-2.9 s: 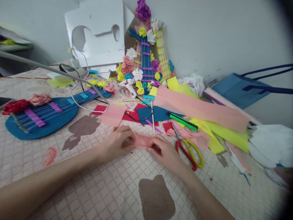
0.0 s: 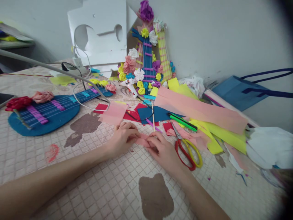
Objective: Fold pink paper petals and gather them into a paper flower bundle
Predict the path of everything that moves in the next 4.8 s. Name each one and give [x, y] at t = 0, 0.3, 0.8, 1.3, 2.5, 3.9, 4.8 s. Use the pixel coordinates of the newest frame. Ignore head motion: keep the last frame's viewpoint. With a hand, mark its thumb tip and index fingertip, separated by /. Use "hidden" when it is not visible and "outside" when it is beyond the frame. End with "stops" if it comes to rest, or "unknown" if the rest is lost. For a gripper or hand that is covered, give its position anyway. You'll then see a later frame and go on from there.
left hand: [135, 138]/[140, 139] [138, 143]/[141, 138] [135, 138]/[138, 139] [135, 139]/[139, 136] [138, 138]/[139, 139] [138, 138]/[140, 139] [142, 144]/[140, 138]

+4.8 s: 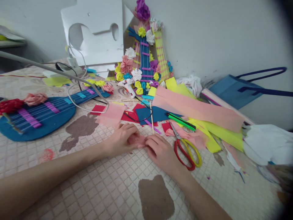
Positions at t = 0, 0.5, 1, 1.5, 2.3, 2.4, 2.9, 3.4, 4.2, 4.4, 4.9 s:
left hand: [141, 145]/[138, 139] [137, 142]/[136, 142] [137, 136]/[138, 138] [136, 133]/[136, 136] [139, 133]/[142, 130] [143, 140]/[143, 129] [141, 140]/[138, 143] [137, 138]/[134, 141] [138, 140]/[136, 143] [137, 135]/[134, 138] [137, 136]/[135, 140]
right hand: [148, 146]/[144, 148] [149, 146]/[143, 146] [151, 139]/[151, 142] [150, 137]/[151, 140] [150, 138]/[149, 141] [149, 140]/[147, 143] [144, 143]/[143, 145] [152, 135]/[145, 140] [146, 142]/[146, 146] stops

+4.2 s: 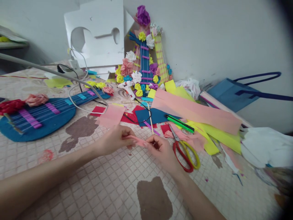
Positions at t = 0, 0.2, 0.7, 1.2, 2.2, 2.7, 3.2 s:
folded pink paper strip: [139, 141] [140, 140] [139, 142] [140, 141] [144, 142] [169, 132] [184, 136]
left hand: [137, 142]/[135, 144] [136, 137]/[133, 139] [136, 137]/[134, 141] [135, 142]/[137, 136] [139, 132]/[138, 130] [157, 127]/[152, 131] [166, 133]/[166, 135]
right hand: [145, 143]/[145, 147] [146, 143]/[146, 146] [146, 143]/[146, 146] [147, 143]/[147, 146] [151, 141]/[152, 146] [184, 149]/[189, 149] [182, 152]/[186, 150]

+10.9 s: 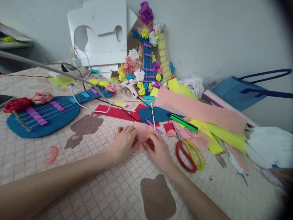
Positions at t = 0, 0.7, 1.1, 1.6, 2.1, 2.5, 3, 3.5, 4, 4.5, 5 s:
left hand: [137, 141]/[137, 141] [138, 141]/[139, 142] [138, 147]/[139, 143] [137, 156]/[139, 143] [129, 132]/[132, 131] [139, 147]/[141, 147] [138, 147]/[141, 145] [144, 146]/[143, 145] [136, 140]/[140, 140] [142, 151]/[145, 150] [141, 148]/[142, 149]
right hand: [147, 143]/[145, 143] [146, 144]/[145, 144] [146, 148]/[145, 145] [145, 147]/[145, 145] [141, 148]/[145, 145] [149, 150]/[148, 139] [158, 142]/[153, 137] [158, 137]/[156, 135] [152, 143]/[150, 141] [152, 142]/[150, 140] [152, 147]/[148, 147]

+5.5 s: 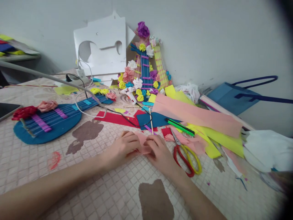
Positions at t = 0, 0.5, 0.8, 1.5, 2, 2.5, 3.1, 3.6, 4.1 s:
pink paper square: [143, 143] [143, 143] [144, 147] [141, 150] [140, 148] [141, 147] stops
left hand: [141, 152]/[140, 154] [137, 148]/[141, 145] [137, 147]/[136, 150] [135, 146]/[135, 150] [133, 145]/[135, 149] [132, 145]/[135, 148] [134, 151]/[132, 153] [136, 147]/[137, 150] [135, 148]/[137, 149]
right hand: [149, 151]/[144, 148] [149, 148]/[146, 151] [150, 148]/[147, 147] [154, 150]/[149, 151] [151, 153]/[146, 154] [151, 156]/[146, 155] [153, 157]/[150, 158] [148, 151]/[148, 154] [147, 151]/[146, 152]

